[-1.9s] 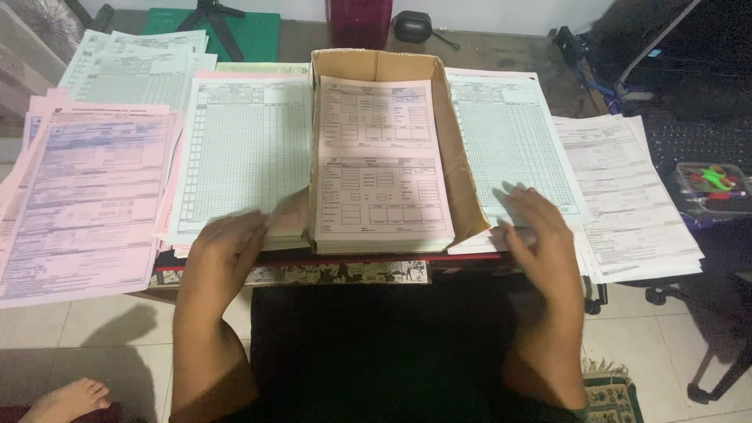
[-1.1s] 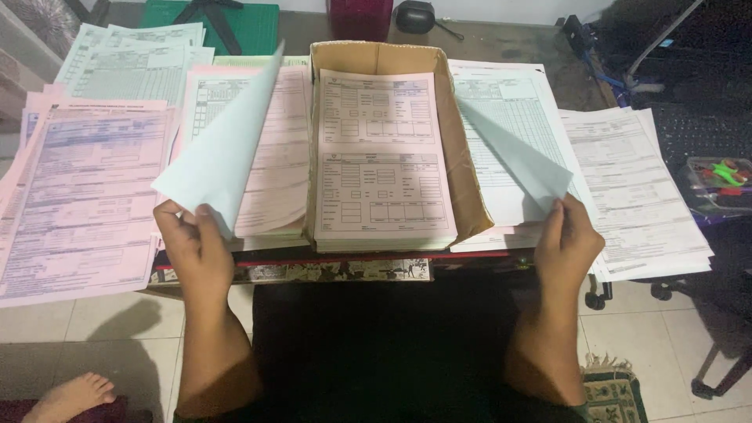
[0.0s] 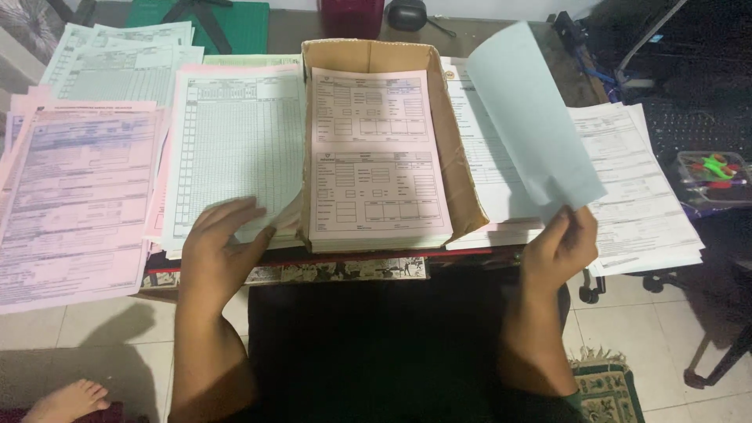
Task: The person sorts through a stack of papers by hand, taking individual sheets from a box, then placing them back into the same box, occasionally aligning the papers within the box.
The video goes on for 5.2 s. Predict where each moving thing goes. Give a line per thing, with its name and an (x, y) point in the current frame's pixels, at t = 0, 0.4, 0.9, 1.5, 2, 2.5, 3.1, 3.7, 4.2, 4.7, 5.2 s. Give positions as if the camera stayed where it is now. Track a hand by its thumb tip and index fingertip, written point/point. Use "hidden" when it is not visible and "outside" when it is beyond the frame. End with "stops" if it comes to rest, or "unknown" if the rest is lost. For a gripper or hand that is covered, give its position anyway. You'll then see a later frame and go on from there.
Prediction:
pale green grid sheet: (535, 123) (457, 144) (375, 153) (375, 154) (375, 154) (375, 154) (375, 154) (375, 154) (375, 154) hidden hidden
white letterhead form: (488, 159) (488, 159) (488, 159) (488, 159) (488, 159) (507, 146) (512, 147) (468, 120) (390, 153) (374, 153) (380, 153)
right hand: (568, 212)/(567, 206) (439, 221)/(426, 220) (362, 238)/(346, 223) (445, 247)/(437, 244) (507, 227)/(502, 206) (519, 217)/(513, 210) (538, 207)/(536, 202) (511, 210)/(503, 205) (389, 235)/(376, 229) (363, 248)/(357, 231) (473, 205)/(482, 185)

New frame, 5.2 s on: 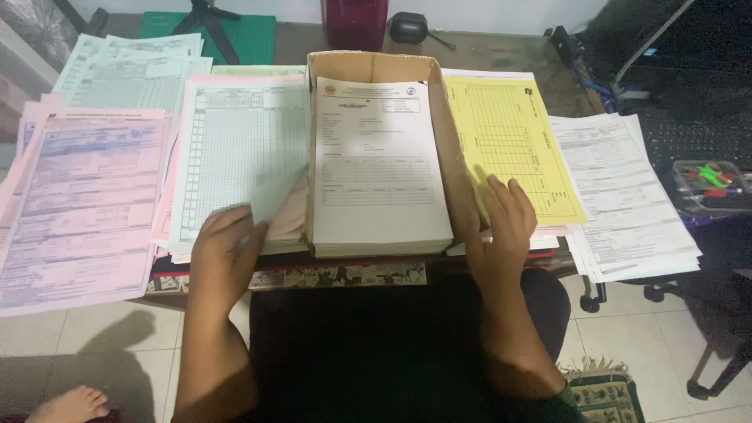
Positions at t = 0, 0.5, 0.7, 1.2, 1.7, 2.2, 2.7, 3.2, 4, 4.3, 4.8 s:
pale green grid sheet: (243, 159) (240, 128) (307, 149) (378, 162) stops
left hand: (268, 224)/(270, 219) (240, 213)/(251, 212) (337, 237)/(348, 212) (405, 244)/(410, 224) (411, 242)/(408, 225) (409, 253)/(410, 222) (279, 229)/(274, 215) (268, 248)/(271, 232) (266, 239)/(267, 223) (266, 243)/(267, 222) (255, 229)/(260, 212)
right hand: (473, 211)/(482, 191) (475, 211)/(478, 181) (471, 212)/(476, 183) (473, 209)/(477, 182) (469, 211)/(473, 185) (468, 211)/(473, 183) (471, 212)/(475, 186) (493, 233)/(497, 199) (520, 233)/(510, 217) (524, 231)/(515, 224) (531, 226)/(534, 221)

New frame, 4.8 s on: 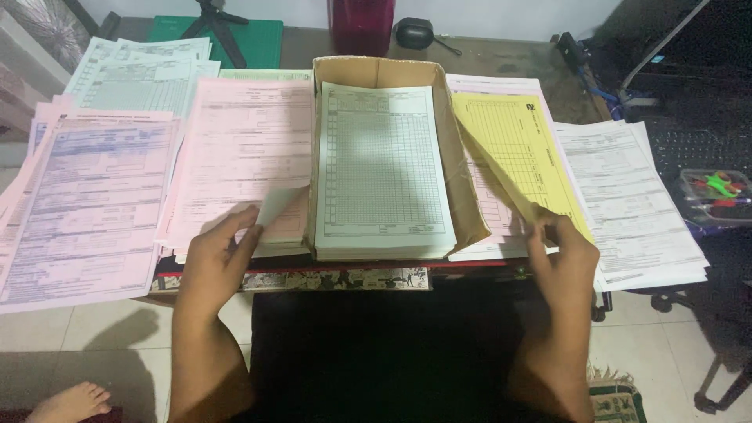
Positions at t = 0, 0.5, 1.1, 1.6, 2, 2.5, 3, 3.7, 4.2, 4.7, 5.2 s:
yellow form: (519, 165) (517, 165) (445, 127) (390, 164) (384, 164) (387, 161) (387, 161) hidden hidden hidden hidden
pink sectioned form: (244, 162) (245, 160) (243, 157) (245, 156) (246, 156) (249, 156) (306, 135) (382, 155) (384, 166) stops
left hand: (261, 227)/(266, 211) (260, 228)/(264, 224) (260, 223)/(253, 226) (251, 221)/(245, 225) (253, 222)/(247, 225) (250, 210)/(256, 205) (330, 234)/(339, 214) (412, 257)/(415, 229) (400, 262)/(404, 235) (341, 262)/(343, 246) (273, 238)/(275, 226)
right hand: (536, 230)/(539, 224) (526, 227)/(532, 212) (472, 226)/(456, 206) (371, 248)/(364, 223) (370, 245)/(359, 226) (423, 251)/(414, 250) (491, 213)/(487, 207) (489, 214)/(482, 207) (489, 214)/(481, 207) (482, 224)/(482, 203) (492, 236)/(492, 215)

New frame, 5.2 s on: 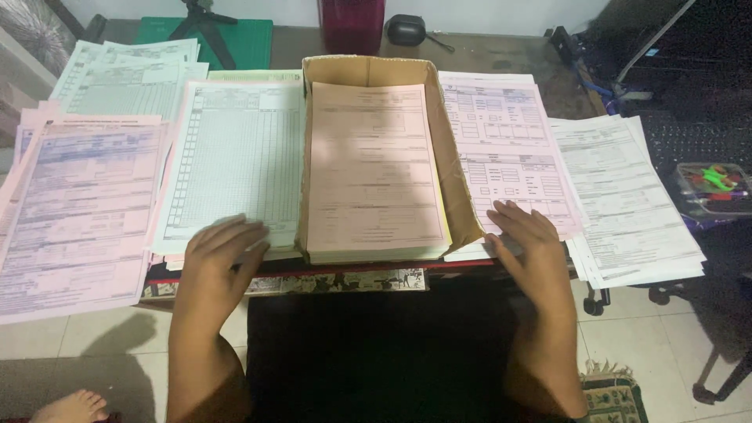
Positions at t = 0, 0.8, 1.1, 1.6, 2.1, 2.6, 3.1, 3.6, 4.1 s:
pale green grid sheet: (233, 165) (234, 166) (240, 150) (361, 161) (373, 166) (363, 110) hidden hidden hidden
pale pink form with boxes: (506, 154) (509, 162) (511, 161) (531, 139) (519, 144) (388, 176) (379, 169) (377, 164) (371, 163)
left hand: (265, 245)/(268, 233) (243, 232)/(240, 223) (221, 217)/(217, 211) (403, 246)/(412, 231) (400, 251)/(410, 235) (349, 274)/(334, 269) (335, 247)/(315, 207) (308, 247)/(296, 208) (303, 256)/(305, 220)
right hand: (489, 238)/(488, 216) (504, 231)/(496, 223) (516, 224)/(511, 218) (558, 223)/(557, 216) (508, 222)/(495, 214) (369, 245)/(350, 241) (361, 271)/(348, 250) (378, 247)/(377, 239) (377, 254)/(367, 241)

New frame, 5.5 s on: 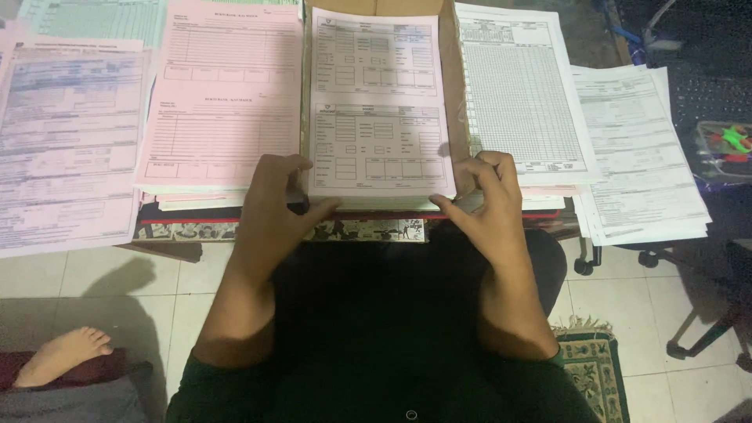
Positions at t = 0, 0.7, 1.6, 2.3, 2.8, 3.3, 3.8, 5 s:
white grid sheet: (522, 92) (522, 92) (527, 103) (533, 87) (421, 102) (387, 104) (385, 106) (418, 11)
pink two-part receipt sheet: (226, 94) (226, 94) (226, 94) (232, 103) (231, 103) (230, 101) (230, 103) (380, 113)
left hand: (334, 198)/(305, 164) (323, 213)/(288, 156) (237, 189)/(244, 181) (245, 182)/(243, 166) (245, 181)/(250, 172) (244, 183)/(249, 172) (247, 180)/(254, 172) (396, 200)/(412, 184)
right hand: (437, 197)/(460, 166) (455, 211)/(479, 157) (528, 184)/(522, 178) (560, 167)/(560, 154) (404, 188)/(383, 187) (373, 196)/(355, 184) (377, 207)/(376, 197) (501, 184)/(492, 169)

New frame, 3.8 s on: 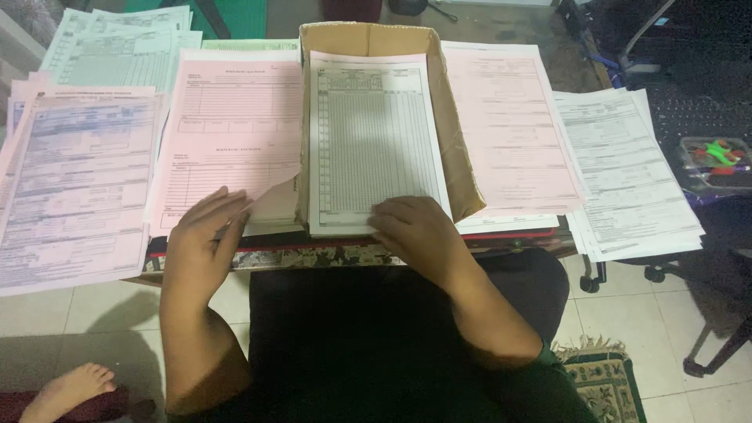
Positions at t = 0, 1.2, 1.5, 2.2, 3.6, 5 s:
white grid sheet: (375, 139) (391, 64) (391, 64) (391, 64) hidden hidden
pink two-part receipt sheet: (233, 141) (370, 145) (377, 141) (378, 151) (374, 140) (377, 139)
left hand: (248, 211)/(255, 203) (389, 225)/(403, 209) (398, 236)/(406, 215) (382, 245)/(390, 220) (378, 225)/(379, 204) (242, 219)/(250, 211)
right hand: (372, 232)/(371, 223) (486, 207)/(477, 193) (477, 197)/(474, 177) (466, 200)/(466, 175) (462, 201)/(462, 176) (523, 202)/(516, 190)

